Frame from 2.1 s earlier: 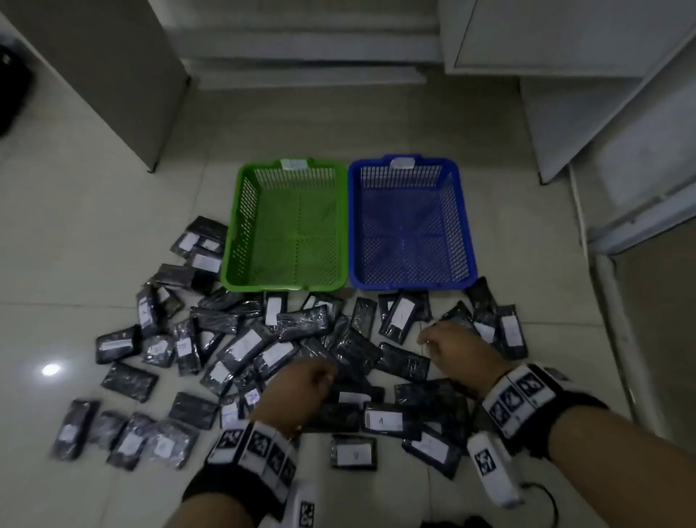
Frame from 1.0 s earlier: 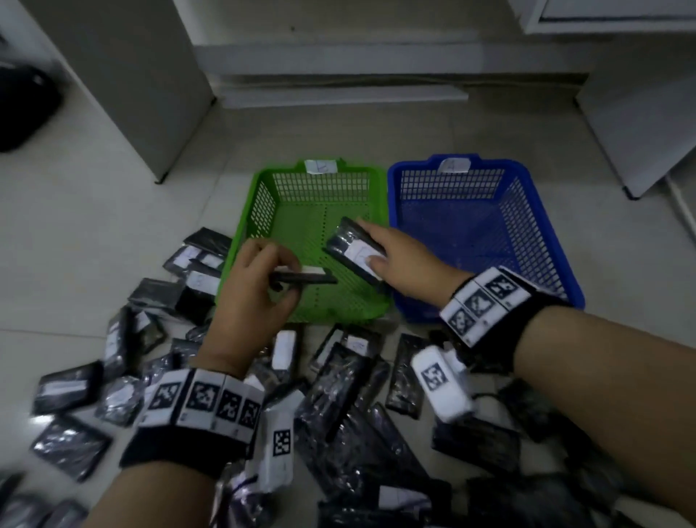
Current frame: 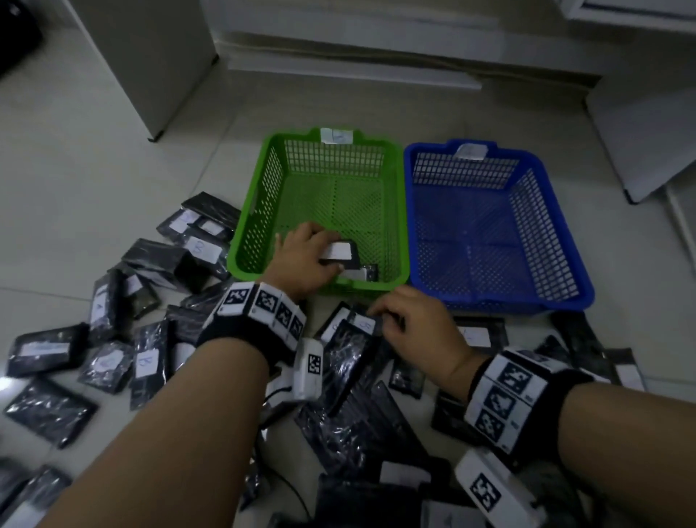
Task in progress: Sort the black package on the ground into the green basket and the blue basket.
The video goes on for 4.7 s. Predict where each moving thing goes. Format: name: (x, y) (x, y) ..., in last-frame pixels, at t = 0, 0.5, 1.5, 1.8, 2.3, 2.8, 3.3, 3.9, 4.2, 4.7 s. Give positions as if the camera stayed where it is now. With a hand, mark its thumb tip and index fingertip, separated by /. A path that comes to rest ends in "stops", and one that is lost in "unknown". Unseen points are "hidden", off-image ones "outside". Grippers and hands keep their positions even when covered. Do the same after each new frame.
black package with white label: (337, 253) (321, 273) (321, 273) (321, 273) (321, 273) (321, 273) (321, 273) hidden hidden hidden
black package labeled A: (346, 359) (345, 370) (377, 263) (472, 234) (444, 279) (457, 283) stops
black package labeled B: (289, 385) (289, 385) (316, 350) (359, 248) (365, 266) (354, 268) (354, 268) hidden hidden hidden
black package labeled B: (333, 323) (333, 323) (333, 323) (333, 323) (333, 323) (333, 323) (315, 333) (301, 271) (285, 268) (286, 267)
small black package labeled B: (364, 323) (364, 323) (364, 323) (364, 323) (364, 323) (378, 334) (373, 309) (354, 264) (340, 263) (348, 264)
black package labeled B: (289, 321) (289, 321) (289, 321) (289, 321) (289, 321) (289, 321) (289, 321) (289, 321) (289, 321) (287, 339)
left hand: (339, 265)/(337, 235) (292, 344)/(298, 339) (325, 379)/(314, 326) (357, 275)/(349, 225) (362, 273)/(355, 245) (338, 346)/(324, 321) (300, 327)/(311, 316) (277, 255)/(293, 248) (249, 281)/(264, 272) (239, 404)/(234, 348)
right hand: (385, 319)/(366, 311) (377, 352)/(350, 339) (402, 266)/(397, 248) (491, 243)/(501, 228) (470, 282)/(459, 267) (381, 350)/(382, 320) (372, 313)/(358, 286) (364, 259)/(351, 242) (336, 282)/(322, 278) (301, 353)/(277, 316)

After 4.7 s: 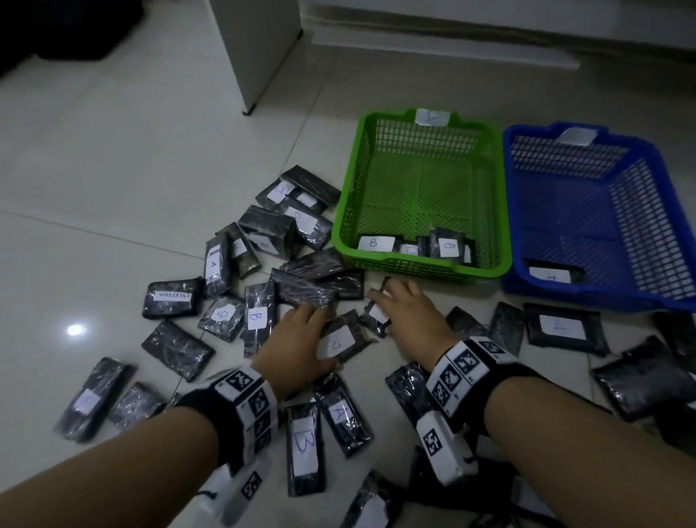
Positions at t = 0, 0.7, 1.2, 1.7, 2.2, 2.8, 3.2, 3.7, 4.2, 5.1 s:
black package labeled B: (340, 340) (389, 218) (390, 243) stops
black package labeled B: (380, 312) (454, 228) (445, 249) (456, 253) stops
black package labeled A: (292, 371) (292, 371) (292, 371) (300, 353) (306, 346) (368, 262) (501, 200) (588, 248) (591, 279) (594, 280)
small black package labeled A: (343, 415) (343, 415) (343, 415) (343, 415) (347, 377) (442, 261) (554, 237) (633, 256) (637, 271) (642, 263)
narrow black package labeled A: (505, 329) (505, 329) (505, 329) (505, 329) (505, 329) (505, 329) (505, 329) hidden hidden (528, 333)
black package labeled A: (564, 328) (564, 328) (564, 328) (564, 328) (564, 328) (564, 328) (564, 328) (564, 328) (564, 328) (563, 342)
left hand: (340, 365)/(332, 315) (377, 211)/(382, 191) (369, 234)/(384, 222) (294, 370)/(288, 332) (303, 353)/(297, 341) (358, 275)/(367, 259) (492, 215)/(490, 193) (567, 243)/(580, 234) (565, 268)/(576, 269) (521, 333)/(524, 312)
right hand: (393, 326)/(371, 290) (472, 225)/(461, 211) (465, 255)/(454, 231) (323, 402)/(332, 359) (339, 361)/(347, 348) (453, 238)/(453, 229) (569, 230)/(580, 208) (654, 255)/(651, 222) (662, 277)/(635, 264) (576, 374)/(569, 334)

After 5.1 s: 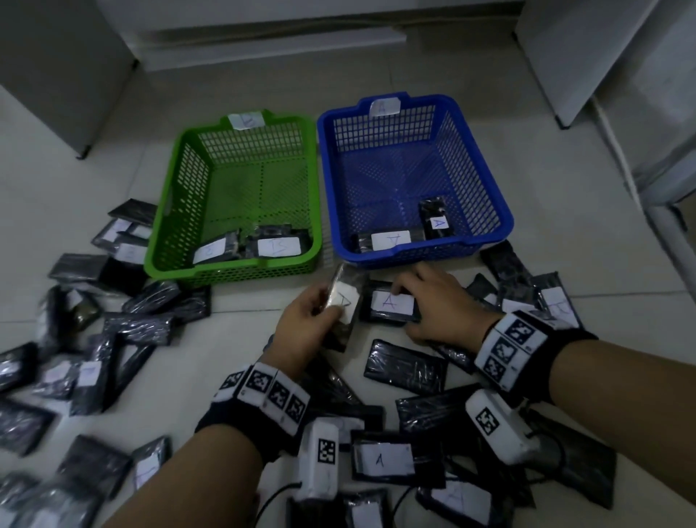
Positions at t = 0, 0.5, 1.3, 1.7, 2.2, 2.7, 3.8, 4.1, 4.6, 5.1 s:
narrow black package labeled A: (343, 306) (331, 232) (411, 223) (386, 224) stops
black package labeled A: (393, 303) (397, 240) (402, 211) (402, 211) (402, 211) (402, 211) hidden hidden hidden hidden
black package labeled A: (405, 367) (405, 367) (405, 367) (417, 373) (391, 298) (383, 258) (385, 202) (385, 202) (385, 202) hidden
glossy black package labeled A: (461, 330) (461, 330) (460, 330) (458, 329) (446, 273) (451, 255) (462, 208) (462, 208) (462, 208) hidden
black package with white label: hidden hidden hidden hidden hidden hidden (479, 303) (470, 313) (431, 261) (378, 201)
glossy black package with white label: hidden hidden hidden hidden hidden hidden (518, 313) (514, 315) (495, 263) (439, 208)
left hand: (336, 307)/(339, 286) (323, 242)/(319, 207) (392, 223)/(399, 215) (420, 370)/(418, 337) (374, 315)/(366, 299) (384, 289)/(374, 241) (473, 302)/(487, 278) (471, 324)/(481, 285) (436, 259)/(431, 234) (382, 216)/(366, 189)
right hand: (407, 330)/(396, 294) (414, 265)/(414, 238) (486, 302)/(478, 282) (463, 341)/(473, 302) (459, 303)/(473, 288) (450, 306)/(472, 274) (525, 319)/(532, 269) (516, 328)/(514, 279) (520, 234)/(516, 226) (465, 218)/(468, 205)

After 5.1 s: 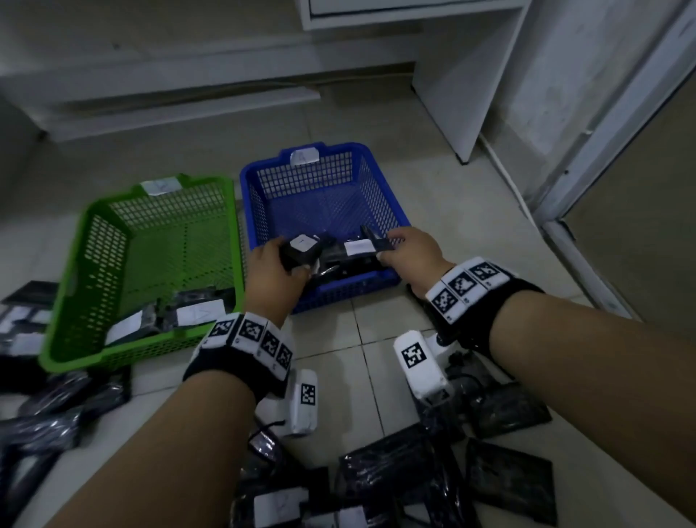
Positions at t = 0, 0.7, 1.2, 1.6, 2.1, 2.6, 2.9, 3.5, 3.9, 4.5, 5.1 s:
black package with white label: (303, 248) (285, 245) (285, 245) (285, 245) (285, 245) (285, 245) (285, 245) (285, 245) (285, 245) hidden hidden
black package labeled B: hidden (441, 306) (428, 330) (391, 338) (281, 338) (139, 310) stops
black package labeled B: hidden (487, 332) (485, 324) (435, 318) (299, 304) (194, 297) (192, 302) stops
large black package labeled A: hidden hidden hidden hidden hidden (179, 508) (179, 508) (170, 459) (164, 383) (212, 310) (291, 238)
black package labeled A: hidden hidden hidden hidden hidden (217, 401) (217, 401) (231, 391) (201, 315) (274, 246) (350, 245)
left hand: (302, 266)/(283, 242) (424, 317)/(444, 288) (425, 341)/(424, 313) (383, 329)/(390, 335) (237, 341)/(245, 329) (112, 327)/(72, 312) (156, 391)/(145, 372) (170, 462)/(158, 444) (166, 406)/(145, 398) (231, 358)/(210, 306) (321, 263)/(285, 233)
right hand: (380, 258)/(383, 244) (495, 364)/(498, 331) (495, 358)/(494, 323) (443, 349)/(438, 311) (306, 332)/(299, 288) (202, 302)/(206, 294) (228, 344)/(209, 346) (253, 382)/(236, 375) (228, 320)/(211, 317) (290, 248)/(288, 248) (368, 244)/(366, 237)

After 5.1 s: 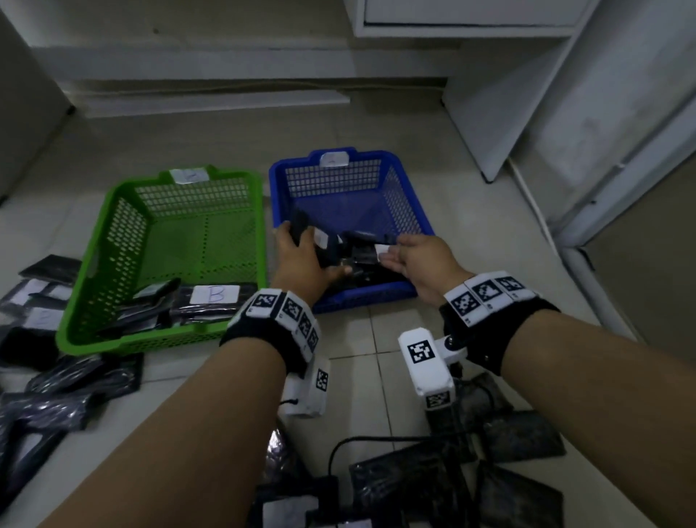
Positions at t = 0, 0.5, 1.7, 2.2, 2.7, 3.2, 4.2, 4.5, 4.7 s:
black package labeled A: hidden (450, 419) (368, 315) (205, 277) (158, 292) (318, 247) stops
black package labeled B: hidden (482, 402) (427, 280) (281, 245) (235, 263) stops
black package labeled B: (400, 468) (400, 468) (400, 468) (400, 468) (400, 468) (400, 468) (411, 411) (374, 363) (361, 347)
black package labeled A: hidden hidden hidden hidden hidden hidden (482, 409) (464, 361) (438, 339)
left hand: (346, 268)/(312, 234) (434, 397)/(438, 363) (386, 353)/(376, 317) (238, 296)/(181, 263) (197, 311)/(157, 289) (327, 273)/(318, 245) (437, 413)/(439, 389) (365, 331)/(395, 332) (361, 327)/(375, 319)
right hand: (396, 254)/(392, 246) (473, 402)/(460, 368) (432, 311)/(450, 291) (286, 278)/(307, 260) (241, 285)/(241, 260) (407, 306)/(395, 279) (488, 421)/(481, 401) (465, 355)/(450, 355) (439, 325)/(431, 332)

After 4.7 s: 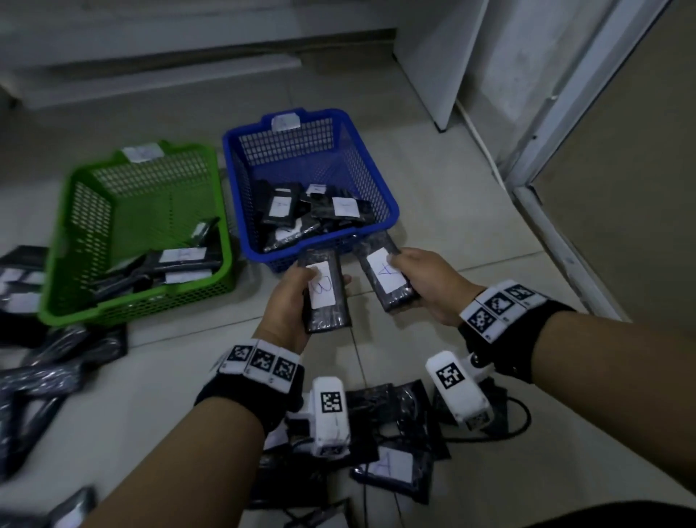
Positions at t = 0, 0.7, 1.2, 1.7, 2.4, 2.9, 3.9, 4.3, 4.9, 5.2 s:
black package labeled B: (323, 290) (232, 227) (179, 225) (161, 236) stops
black package labeled A: (386, 271) (312, 203) (267, 216) (253, 222) stops
black package labeled B: (273, 432) (273, 432) (273, 432) (273, 432) (201, 379) (148, 367) (165, 251) stops
black package labeled A: (245, 385) (245, 385) (245, 385) (245, 385) (193, 336) (166, 329) (281, 214) stops
glossy black package labeled A: hidden hidden hidden (272, 484) (272, 484) (272, 484) (272, 484) (273, 490) (207, 366) (209, 333)
black package labeled A: hidden hidden hidden (317, 442) (317, 442) (317, 442) (317, 442) (308, 438) (271, 326) (270, 313)
left hand: (319, 270)/(332, 263) (229, 244)/(214, 221) (183, 240)/(161, 219) (228, 365)/(218, 353) (181, 382)/(175, 379) (117, 363)/(106, 362) (196, 303)/(196, 278) (273, 484)/(275, 437) (216, 393)/(194, 378) (240, 361)/(198, 319)
right hand: (389, 261)/(382, 267) (320, 214)/(325, 197) (286, 235)/(277, 220) (266, 348)/(252, 339) (215, 330)/(214, 314) (193, 325)/(201, 317) (305, 274)/(288, 262) (311, 440)/(305, 410) (267, 306)/(279, 301) (264, 288)/(278, 290)

